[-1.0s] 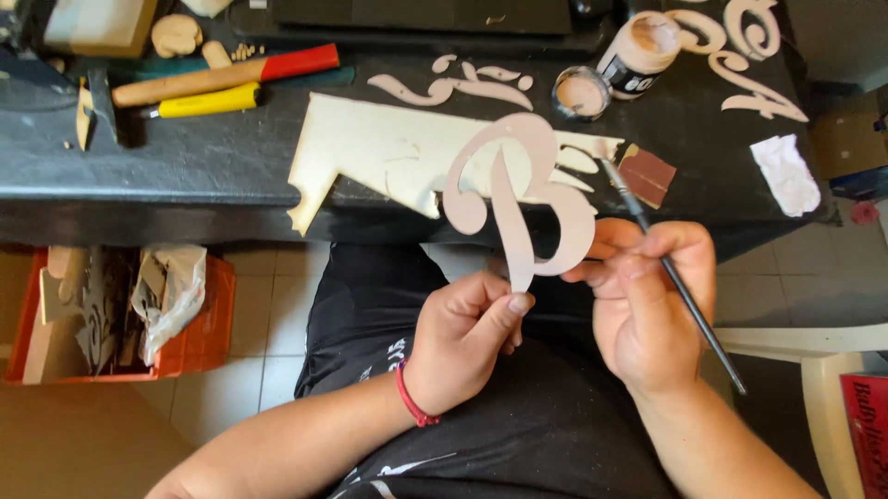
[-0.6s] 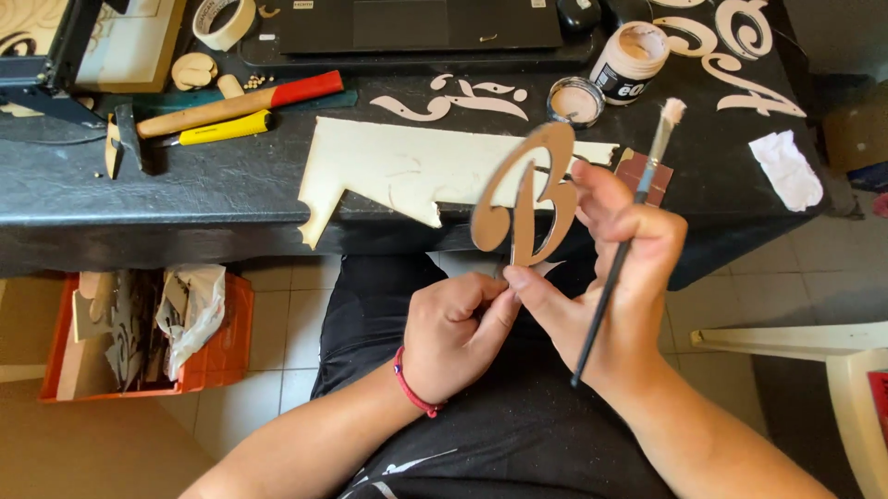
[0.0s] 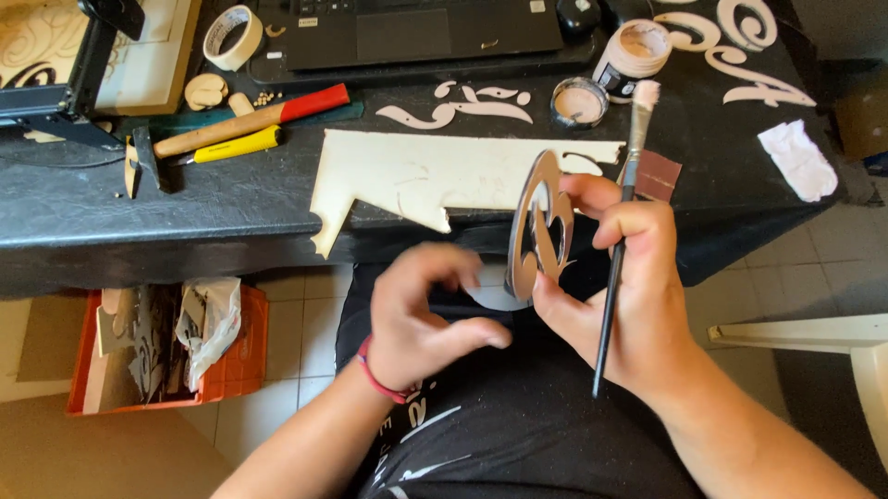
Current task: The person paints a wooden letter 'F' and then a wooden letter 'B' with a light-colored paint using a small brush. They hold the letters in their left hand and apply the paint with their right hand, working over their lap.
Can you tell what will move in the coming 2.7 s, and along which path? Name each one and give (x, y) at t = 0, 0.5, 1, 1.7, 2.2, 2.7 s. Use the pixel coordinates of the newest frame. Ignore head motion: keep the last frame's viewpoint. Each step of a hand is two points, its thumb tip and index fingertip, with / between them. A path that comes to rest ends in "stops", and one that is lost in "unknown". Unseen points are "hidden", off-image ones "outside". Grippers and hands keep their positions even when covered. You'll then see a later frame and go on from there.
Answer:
wooden letter B: (541, 226) (496, 291) (434, 236) (459, 164) stops
black-handled paintbrush: (620, 238) (565, 273) (677, 274) (632, 133) (571, 119) (582, 125)
left hand: (505, 339)/(475, 283) (482, 394)/(468, 207) (406, 288)/(407, 168) (459, 217)/(416, 137) (459, 213)/(405, 110) (454, 210)/(409, 114)
right hand: (543, 273)/(602, 243) (508, 323)/(550, 288) (742, 325)/(678, 270) (600, 129)/(607, 134) (510, 138)/(517, 139) (528, 151)/(539, 149)

